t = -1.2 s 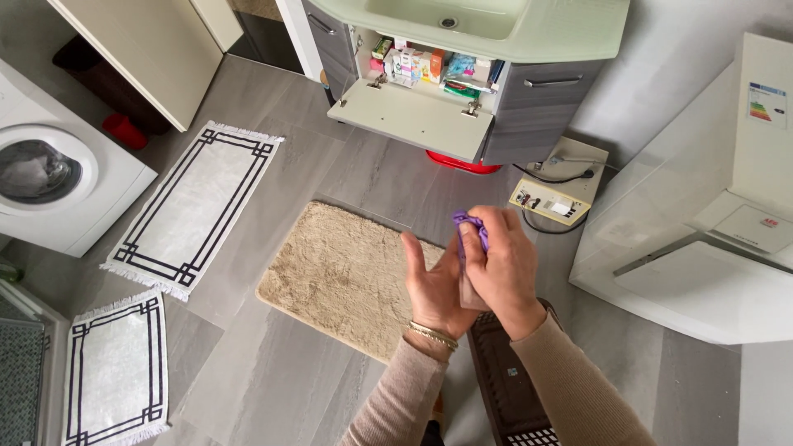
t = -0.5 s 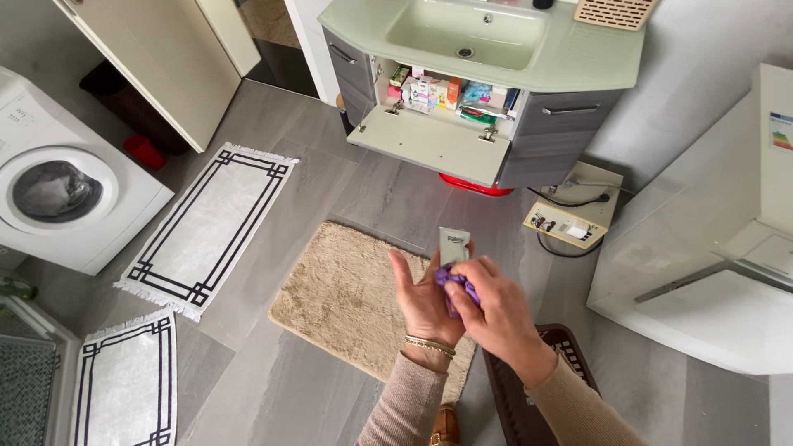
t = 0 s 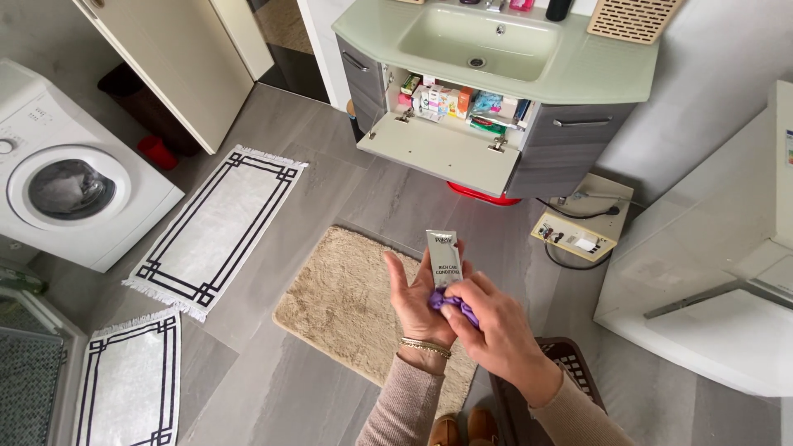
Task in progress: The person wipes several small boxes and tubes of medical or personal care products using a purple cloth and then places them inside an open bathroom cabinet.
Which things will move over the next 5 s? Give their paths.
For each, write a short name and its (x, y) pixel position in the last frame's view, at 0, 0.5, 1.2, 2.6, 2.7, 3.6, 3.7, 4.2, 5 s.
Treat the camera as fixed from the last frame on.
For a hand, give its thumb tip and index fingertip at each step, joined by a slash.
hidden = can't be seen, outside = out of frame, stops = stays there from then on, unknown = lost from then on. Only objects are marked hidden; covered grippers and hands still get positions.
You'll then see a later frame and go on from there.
purple cloth: (454, 305) (516, 298) (479, 273) (442, 222) (436, 257) (430, 249) (424, 281) (428, 265) (411, 173)
silver conditioner sachet: (445, 266) (450, 265) (460, 237) (445, 264) (441, 244) (436, 257) (437, 240) (435, 241) (418, 201)
left hand: (386, 258)/(445, 241) (427, 245)/(446, 226) (435, 235)/(448, 206) (391, 246)/(437, 219) (385, 249)/(426, 210) (363, 261)/(423, 216) (363, 259)/(424, 214) (369, 259)/(423, 220) (364, 195)/(416, 167)
right hand: (447, 306)/(449, 300) (516, 274)/(500, 278) (463, 272)/(465, 257) (438, 224)/(440, 216) (436, 259)/(433, 253) (427, 252)/(424, 250) (425, 288)/(418, 282) (429, 273)/(427, 269) (412, 176)/(413, 170)

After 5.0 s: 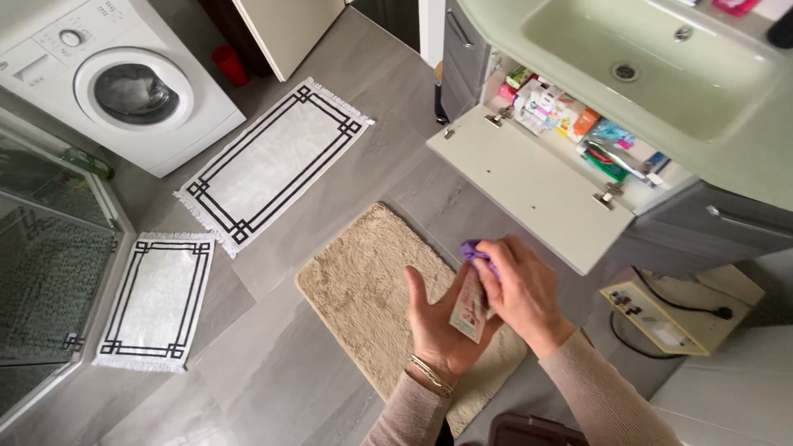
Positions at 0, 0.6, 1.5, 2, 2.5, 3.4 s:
purple cloth: (477, 254) (472, 250) (556, 186) (560, 169) (540, 136) (536, 130)
silver conditioner sachet: (472, 304) (461, 219) (538, 152) (529, 123) (529, 110) (530, 107)
left hand: (405, 270)/(488, 249) (419, 209)/(461, 197) (528, 151)/(527, 155) (521, 125)/(520, 129) (521, 117)/(523, 119) (525, 118)/(524, 120)
right hand: (478, 260)/(481, 249) (444, 270)/(461, 239) (559, 165)/(558, 168) (562, 148)/(562, 153) (538, 138)/(535, 125) (538, 133)/(539, 123)

